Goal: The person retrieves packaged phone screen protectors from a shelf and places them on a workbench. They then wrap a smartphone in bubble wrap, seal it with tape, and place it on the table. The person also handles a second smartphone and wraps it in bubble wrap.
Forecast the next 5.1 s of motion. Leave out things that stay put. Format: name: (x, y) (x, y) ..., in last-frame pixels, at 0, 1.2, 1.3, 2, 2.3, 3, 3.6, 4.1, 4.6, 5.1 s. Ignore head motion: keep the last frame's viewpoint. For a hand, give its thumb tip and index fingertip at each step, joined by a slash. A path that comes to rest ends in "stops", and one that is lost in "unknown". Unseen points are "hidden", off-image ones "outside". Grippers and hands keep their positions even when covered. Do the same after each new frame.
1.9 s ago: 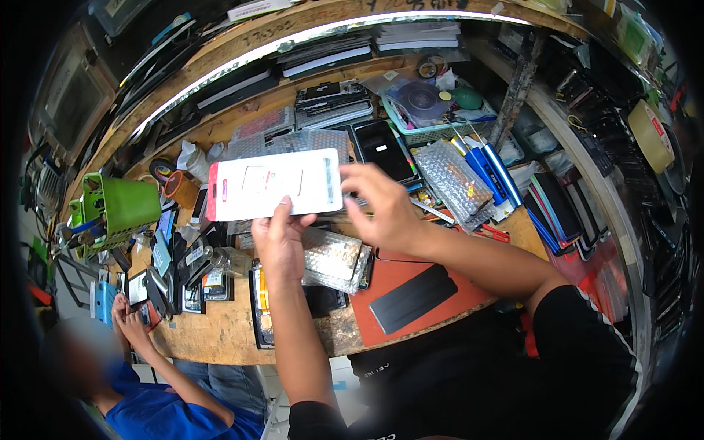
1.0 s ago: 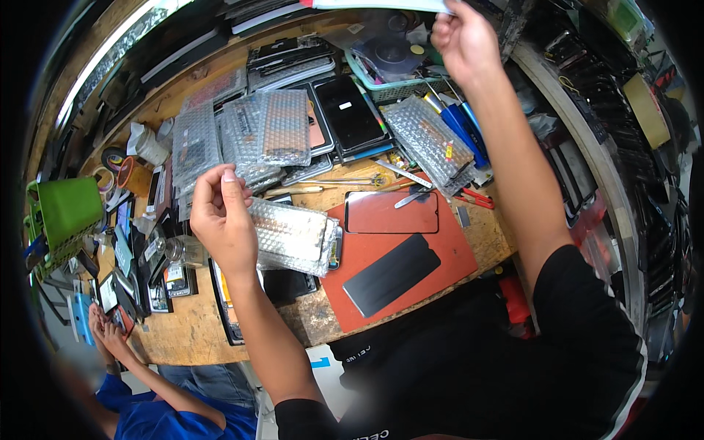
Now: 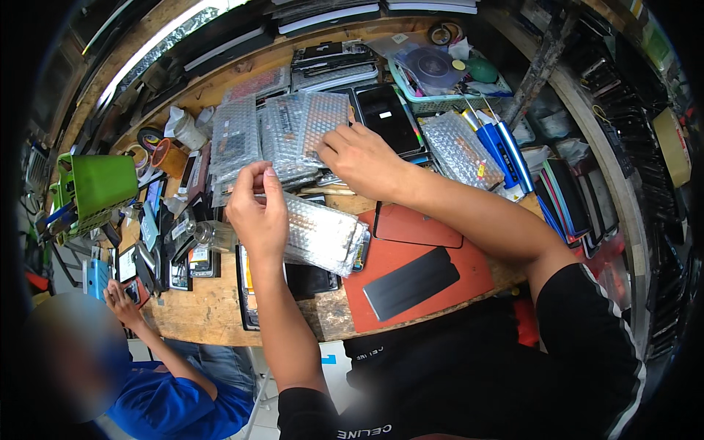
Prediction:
copper-backed phone screen: (323, 124) (329, 151) (329, 151) (328, 150) (334, 156) (317, 209) (321, 216) (326, 192) (312, 193) (324, 197)
clear bubble wrap sleeve: (323, 124) (327, 150) (327, 150) (326, 149) (332, 155) (287, 200) (257, 203) (194, 226) (299, 219) (308, 224)
left hand: (269, 171)/(268, 167) (333, 190)/(329, 170) (332, 189)/(328, 170) (326, 179)/(318, 162) (333, 189)/(325, 168) (237, 201)/(275, 157) (211, 211)/(233, 162) (164, 248)/(171, 197) (256, 197)/(300, 151) (269, 195)/(310, 149)
right hand: (336, 168)/(328, 151) (382, 210)/(378, 211) (382, 212)/(378, 213) (384, 197)/(381, 208) (387, 197)/(383, 203) (367, 232)/(374, 243) (371, 227)/(361, 232) (387, 206)/(377, 210) (380, 236)/(376, 201) (381, 237)/(373, 189)

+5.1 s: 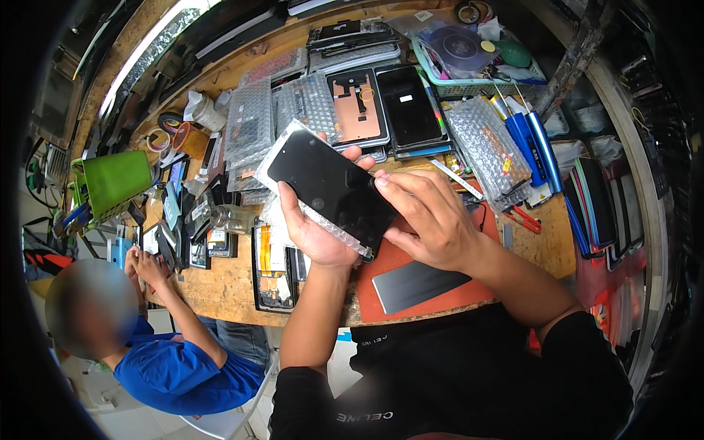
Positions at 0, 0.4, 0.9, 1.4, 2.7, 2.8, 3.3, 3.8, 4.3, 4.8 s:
copper-backed phone screen: (332, 189) (336, 185) (371, 149) (365, 164) (341, 206) (338, 204) (310, 203) (307, 205) (310, 205) (330, 188)
clear bubble wrap sleeve: (317, 214) (317, 211) (280, 190) (239, 200) (272, 196) (289, 195) (298, 202) (305, 204) (308, 205) (328, 187)
left hand: (279, 184)/(321, 137) (286, 186)/(333, 140) (235, 192)/(268, 149) (203, 209)/(216, 168) (240, 206)/(240, 152) (260, 206)/(258, 149) (273, 208)/(265, 155) (280, 213)/(279, 157) (308, 213)/(286, 155) (337, 193)/(341, 147)
right hand: (393, 230)/(382, 183) (398, 221)/(377, 191) (418, 178)/(402, 163) (414, 188)/(397, 177) (397, 216)/(374, 207) (393, 217)/(370, 207) (384, 206)/(382, 209) (381, 213)/(380, 216) (384, 216)/(386, 220) (397, 194)/(394, 193)

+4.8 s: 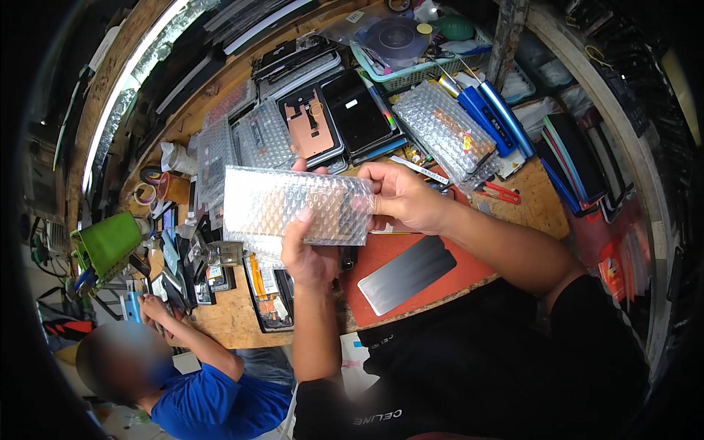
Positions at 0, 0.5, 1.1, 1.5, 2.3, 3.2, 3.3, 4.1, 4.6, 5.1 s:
copper-backed phone screen: (299, 207) (320, 208) (447, 125) stops
clear bubble wrap sleeve: (297, 207) (319, 208) (447, 125) stops
bubble-wrapped silver phone screen: (301, 234) (301, 234) (301, 234) (292, 235) (273, 174) (296, 174) (300, 174) (302, 180) (293, 184) (326, 179)
left hand: (297, 212)/(297, 168) (284, 200)/(285, 177) (195, 249)/(188, 244) (202, 241)/(197, 237) (246, 201)/(257, 191) (286, 201)/(267, 184) (291, 202)/(270, 181) (274, 199)/(265, 191) (265, 217)/(262, 177) (326, 192)/(339, 158)
right hand: (356, 199)/(355, 199) (368, 182)/(351, 184) (427, 157)/(424, 137) (324, 261)/(310, 213) (305, 193)/(287, 183) (366, 200)/(363, 196) (368, 195)/(366, 195) (367, 197)/(358, 198) (367, 201)/(368, 208) (381, 188)/(373, 167)

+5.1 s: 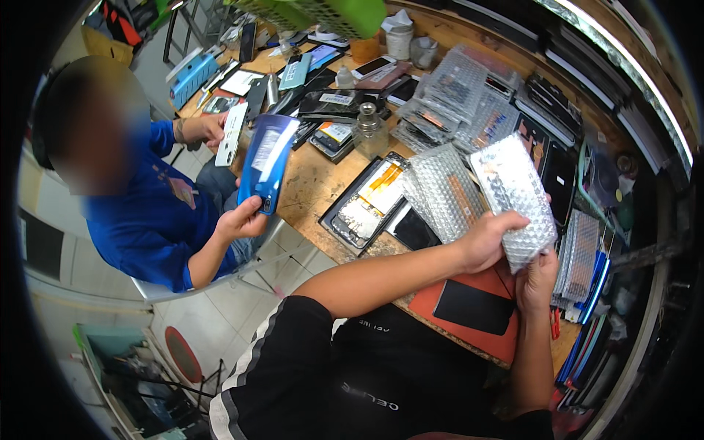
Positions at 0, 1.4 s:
bubble-wrapped silver phone screen: (514, 199) (579, 241)
left hand: (525, 212)/(544, 204) (495, 188)/(509, 155)
right hand: (529, 244)/(531, 226) (564, 242)/(574, 233)

